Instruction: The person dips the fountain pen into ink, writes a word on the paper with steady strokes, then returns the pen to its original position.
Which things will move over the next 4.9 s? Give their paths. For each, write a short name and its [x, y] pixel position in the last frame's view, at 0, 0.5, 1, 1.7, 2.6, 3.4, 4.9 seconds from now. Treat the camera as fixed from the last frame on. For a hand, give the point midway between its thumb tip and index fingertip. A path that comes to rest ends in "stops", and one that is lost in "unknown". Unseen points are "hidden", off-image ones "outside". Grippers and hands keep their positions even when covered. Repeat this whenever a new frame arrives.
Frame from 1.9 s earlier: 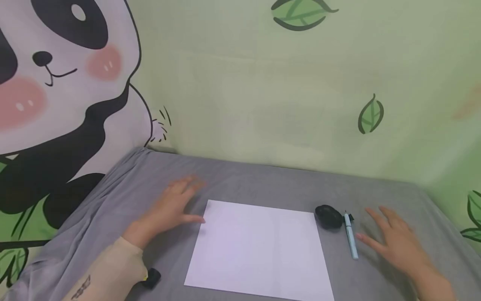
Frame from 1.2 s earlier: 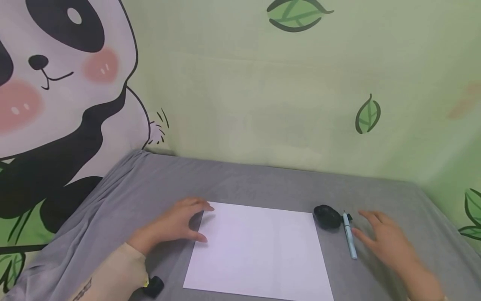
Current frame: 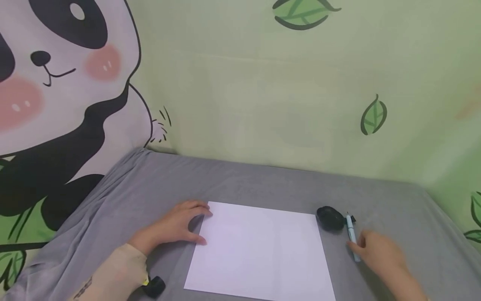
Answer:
light blue fountain pen: [352, 237] [354, 238] [363, 227] [372, 216] [377, 208] [371, 204] [359, 207]
right hand: [343, 240] [344, 241] [352, 234] [366, 217] [365, 203] [362, 194] [342, 198]

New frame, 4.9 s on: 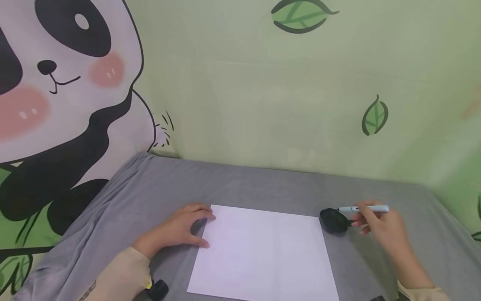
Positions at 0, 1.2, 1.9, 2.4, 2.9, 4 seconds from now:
light blue fountain pen: [362, 209] [357, 216] [355, 219] [361, 218] [363, 218] [359, 221]
right hand: [345, 200] [335, 208] [333, 212] [337, 210] [338, 210] [335, 214]

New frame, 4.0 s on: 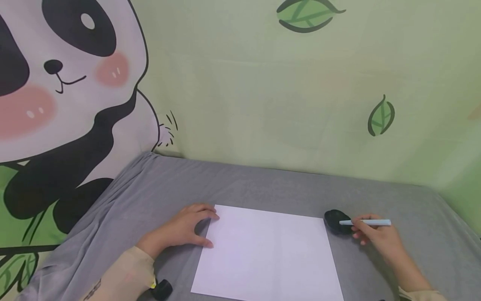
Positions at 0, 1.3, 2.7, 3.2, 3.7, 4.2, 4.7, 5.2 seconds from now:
light blue fountain pen: [365, 222] [371, 218] [369, 209] [352, 205] [337, 203] [320, 203] [303, 207] [288, 217]
right hand: [340, 215] [345, 209] [341, 202] [326, 198] [313, 197] [297, 199] [282, 202] [267, 212]

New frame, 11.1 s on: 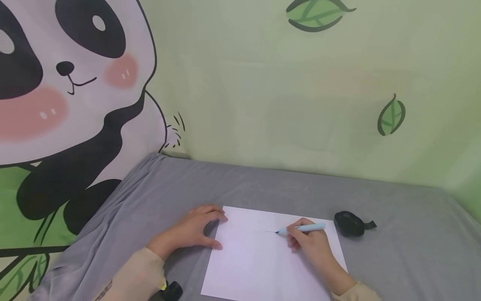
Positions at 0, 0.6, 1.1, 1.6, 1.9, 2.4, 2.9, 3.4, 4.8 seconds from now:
light blue fountain pen: [300, 229] [304, 228] [305, 228] [307, 228] [308, 228] [310, 228] [312, 227] [314, 227] [307, 224]
right hand: [282, 222] [285, 222] [286, 221] [289, 221] [290, 221] [291, 221] [293, 221] [295, 221] [286, 214]

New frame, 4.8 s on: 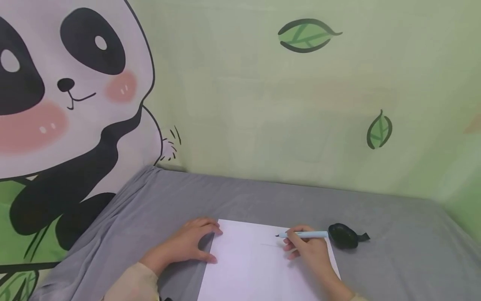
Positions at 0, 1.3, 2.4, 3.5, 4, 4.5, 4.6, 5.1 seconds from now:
light blue fountain pen: [302, 235] [295, 238] [294, 240] [295, 242] stops
right hand: [281, 226] [276, 230] [276, 232] [276, 235] stops

